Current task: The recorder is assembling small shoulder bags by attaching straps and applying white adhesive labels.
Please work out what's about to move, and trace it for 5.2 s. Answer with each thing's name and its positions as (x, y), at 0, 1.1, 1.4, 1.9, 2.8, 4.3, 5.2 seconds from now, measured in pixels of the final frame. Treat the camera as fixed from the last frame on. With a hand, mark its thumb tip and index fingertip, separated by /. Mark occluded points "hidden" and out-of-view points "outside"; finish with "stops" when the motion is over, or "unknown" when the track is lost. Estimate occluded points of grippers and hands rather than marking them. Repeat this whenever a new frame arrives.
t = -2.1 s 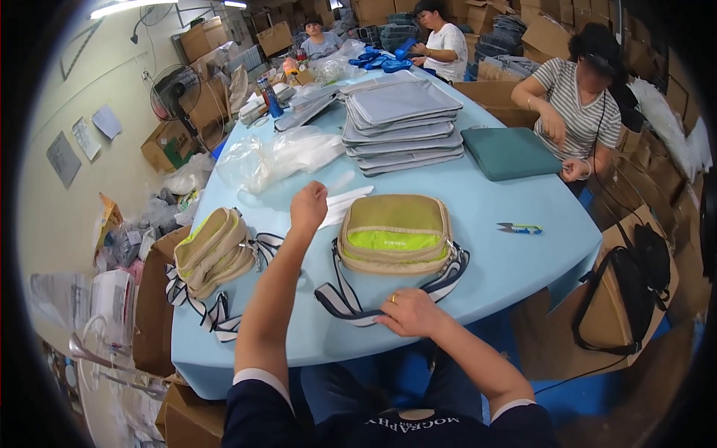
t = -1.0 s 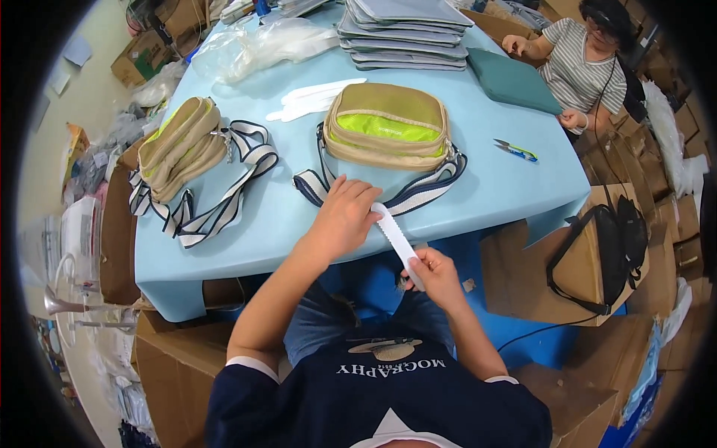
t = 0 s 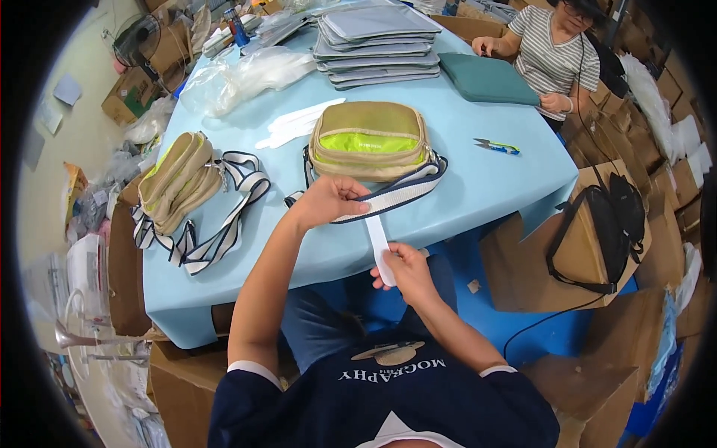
white paper strip label: (380, 246) (375, 221) (388, 168) (448, 235) (358, 238) (358, 237) (386, 242)
left hand: (368, 209)/(369, 200) (372, 221)/(368, 190) (365, 219)/(361, 199) (370, 203)/(367, 190) (365, 218)/(363, 209) (366, 217)/(370, 210) (381, 247)/(392, 230)
right hand: (385, 252)/(378, 252) (375, 194)/(376, 186) (409, 147)/(411, 146) (478, 254)/(478, 250) (392, 257)/(394, 259) (373, 260)/(367, 264) (394, 241)/(392, 242)

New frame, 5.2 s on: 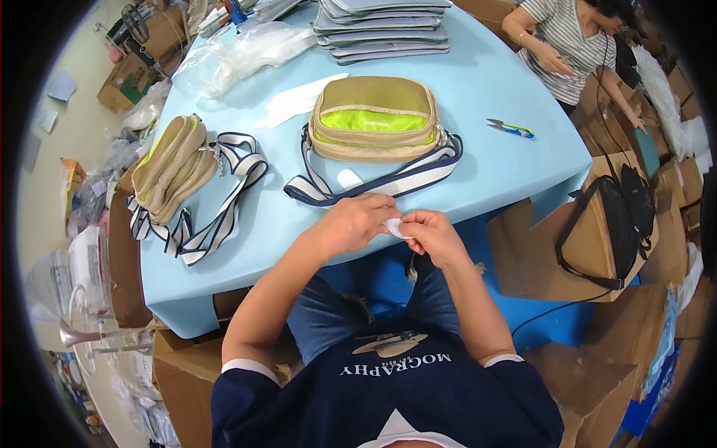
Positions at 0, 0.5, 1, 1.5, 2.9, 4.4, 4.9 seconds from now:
white paper strip label: (392, 226) (401, 229) (396, 225) (398, 226) (345, 181) (395, 169) (386, 175)
navy and white striped bag strap: (387, 187) (387, 187) (387, 187) (387, 187) (387, 187) (382, 189) (376, 198)
left hand: (387, 232)/(399, 215) (391, 225)/(392, 219) (387, 222)/(391, 220) (388, 223)/(394, 217) (377, 237)/(387, 220) (392, 169)/(390, 161) (381, 171)/(383, 167)
right hand: (401, 225)/(398, 226) (398, 234)/(405, 224) (403, 236)/(409, 229) (402, 235)/(409, 230) (401, 238)/(399, 235) (395, 186)/(395, 183) (388, 178)/(387, 181)

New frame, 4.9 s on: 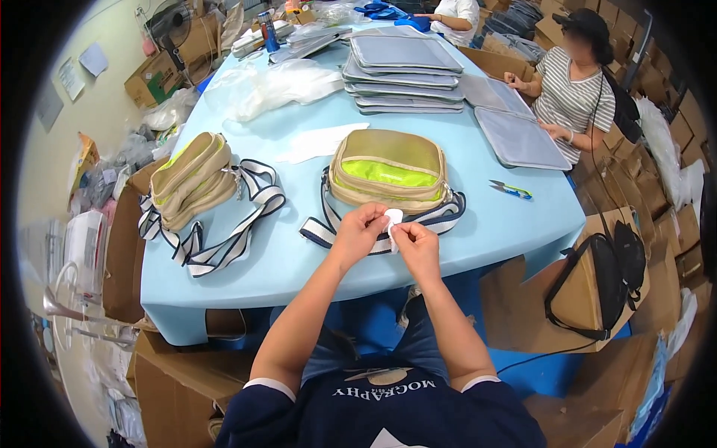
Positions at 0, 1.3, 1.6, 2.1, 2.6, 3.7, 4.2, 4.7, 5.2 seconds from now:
left hand: (389, 219)/(392, 216) (388, 227)/(392, 224) (387, 226)/(391, 223) (390, 220)/(391, 222) (389, 211)/(387, 214) (383, 228)/(386, 224) (384, 217)/(377, 224) (384, 209)/(382, 213) (377, 221)/(376, 221)

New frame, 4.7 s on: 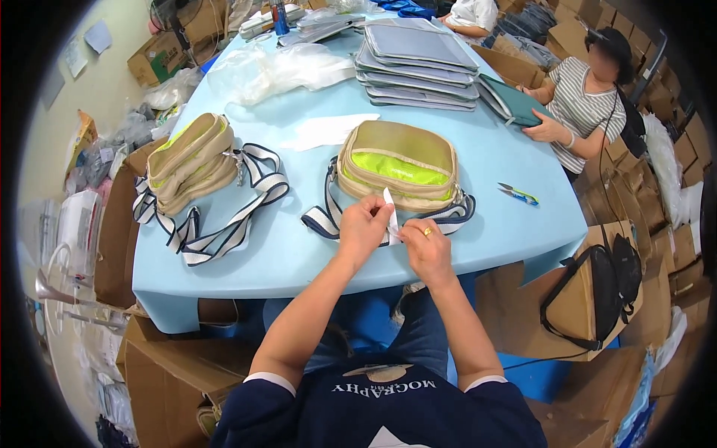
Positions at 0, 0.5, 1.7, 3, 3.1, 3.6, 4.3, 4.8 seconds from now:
navy and white striped bag strap: (389, 237) (389, 237) (389, 237) (402, 233) (403, 233) (396, 236) (391, 229) (387, 228)
left hand: (391, 205)/(389, 209) (384, 218)/(382, 217) (387, 228)/(386, 226) (399, 216)/(386, 216) (400, 220)/(388, 219) (400, 225)/(401, 216) (394, 232)/(387, 225) (396, 232)/(390, 224)
right hand: (406, 236)/(405, 232) (398, 233)/(405, 223) (398, 219)/(399, 218) (398, 231)/(403, 225) (399, 231)/(402, 225) (402, 229)/(403, 226) (399, 226)/(403, 221) (399, 224)/(405, 224)

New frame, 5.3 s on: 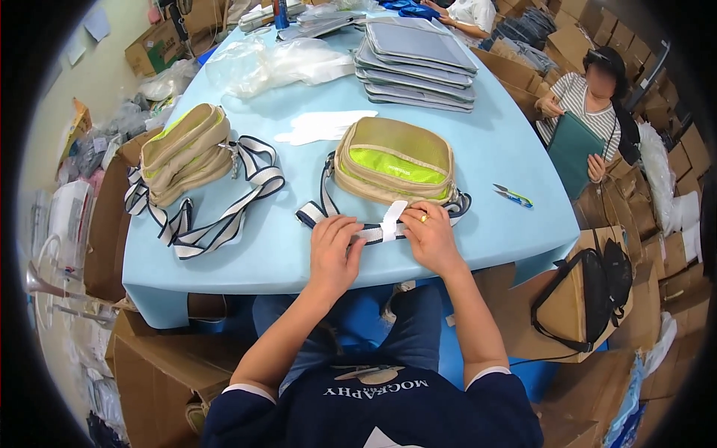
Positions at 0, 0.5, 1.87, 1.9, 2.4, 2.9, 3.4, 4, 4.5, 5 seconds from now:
white paper strip label: (392, 221) (393, 197) (392, 202) (392, 202) (392, 205) (394, 222) (365, 248) hidden hidden (356, 245)
navy and white striped bag strap: (381, 233) (375, 209) (375, 207) (375, 208) (374, 208) (377, 222) (352, 235) (392, 244) (398, 238) (382, 235)
left hand: (362, 237)/(360, 226) (384, 223)/(387, 222) (383, 215)/(382, 226) (383, 215)/(382, 226) (375, 211)/(385, 210) (376, 218)/(377, 210) (293, 179)/(298, 189) (384, 261)/(390, 233) (394, 247)/(396, 234) (346, 227)/(362, 218)
right hand: (408, 229)/(404, 219) (407, 207)/(405, 204) (398, 210)/(396, 209) (399, 210)/(397, 208) (396, 212)/(391, 212) (398, 229)/(393, 219) (377, 246)/(379, 223) (419, 244)/(421, 230) (441, 240)/(443, 225) (430, 234)/(433, 222)

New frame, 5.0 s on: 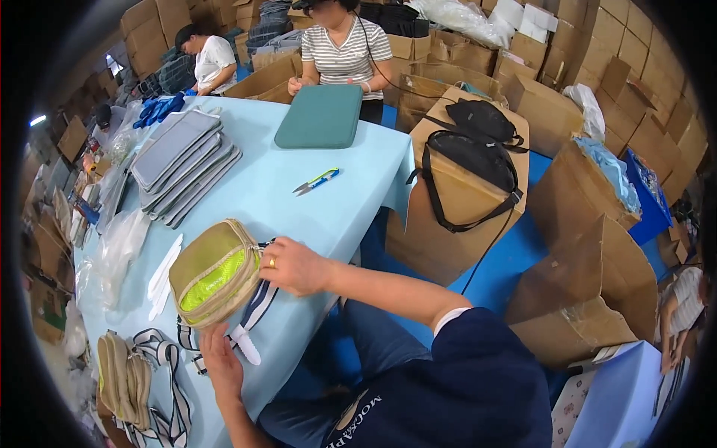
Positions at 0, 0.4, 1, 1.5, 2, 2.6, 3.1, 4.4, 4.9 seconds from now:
white paper strip label: (244, 344) (249, 343) (262, 342) (257, 333) (258, 335) (259, 328) (252, 328) (251, 316) (252, 316)
left hand: (226, 340)/(227, 325) (232, 337)/(231, 330) (243, 333)/(238, 329) (240, 329)/(236, 324) (242, 328)/(237, 323) (241, 327)/(236, 323) (221, 350)/(212, 346) (256, 321)/(243, 308) (262, 320)/(250, 310)
right hand: (277, 285)/(268, 277) (251, 332)/(237, 324) (252, 332)/(251, 321) (252, 323)/(254, 317) (256, 334)/(247, 319) (252, 322)/(248, 312) (302, 288)/(295, 284) (263, 310)/(250, 302) (260, 312)/(254, 305)

